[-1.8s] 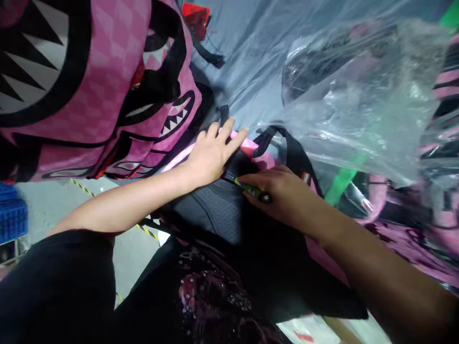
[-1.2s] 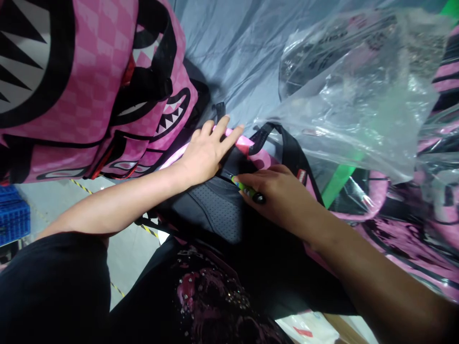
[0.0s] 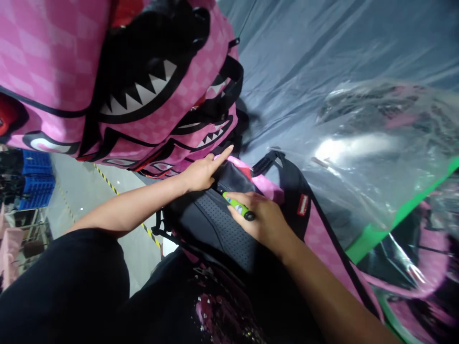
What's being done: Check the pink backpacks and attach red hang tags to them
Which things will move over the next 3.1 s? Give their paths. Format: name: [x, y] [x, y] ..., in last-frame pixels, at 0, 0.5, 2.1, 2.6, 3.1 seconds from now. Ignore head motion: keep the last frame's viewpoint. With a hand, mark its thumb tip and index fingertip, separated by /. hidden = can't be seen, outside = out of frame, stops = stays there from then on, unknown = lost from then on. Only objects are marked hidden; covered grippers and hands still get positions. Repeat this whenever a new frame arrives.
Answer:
pink shark backpack: [247, 234] [253, 237] [251, 156] [257, 152] [276, 225]
left hand: [209, 176]/[230, 146] [212, 178]/[230, 148] [223, 169]/[237, 137] [229, 163]/[244, 131] [239, 145]/[256, 123]
right hand: [234, 205]/[227, 197] [224, 197]/[223, 190] unknown

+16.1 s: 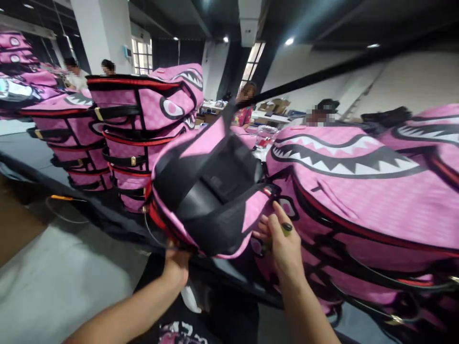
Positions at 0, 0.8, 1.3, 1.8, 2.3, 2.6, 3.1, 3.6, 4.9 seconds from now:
green marker pen: [277, 235] [225, 267] [236, 266] [237, 266] [253, 237] [245, 237] [245, 238] [243, 239] [235, 268]
pink shark backpack: [208, 191] [205, 233] [204, 235] [199, 231] [198, 223] [198, 223] [198, 221] [198, 221] [221, 266]
right hand: [267, 214]/[273, 203] [228, 265]/[222, 258] [238, 265]/[246, 248] [237, 258]/[240, 248] [240, 227]/[242, 231] [233, 229]/[236, 234] [232, 231]/[235, 234] [233, 231]/[235, 234] [230, 252]/[224, 242]

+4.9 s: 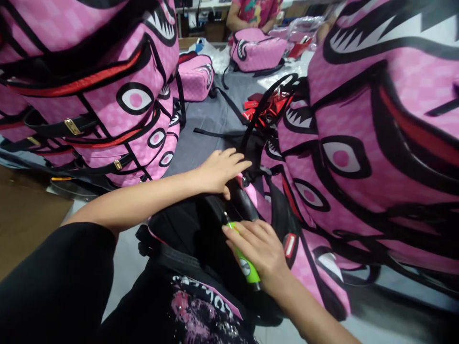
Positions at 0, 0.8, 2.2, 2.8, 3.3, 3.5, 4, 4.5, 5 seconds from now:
green marker pen: [242, 256] [264, 213] [246, 211] [242, 211] [245, 212] [247, 212] [221, 194] stops
pink shark backpack: [226, 244] [235, 232] [228, 228] [228, 232] [231, 235] [228, 232] [220, 223] [219, 225] [217, 225]
left hand: [229, 196]/[253, 164] [236, 193]/[256, 166] [232, 182]/[250, 166] [209, 194]/[246, 164] [205, 181]/[238, 158] [204, 182]/[235, 158] stops
right hand: [236, 232]/[227, 223] [252, 212]/[248, 203] [234, 205]/[236, 201] [233, 205]/[235, 203] [236, 207]/[236, 203] [236, 205]/[235, 201] [213, 191]/[214, 186] stops

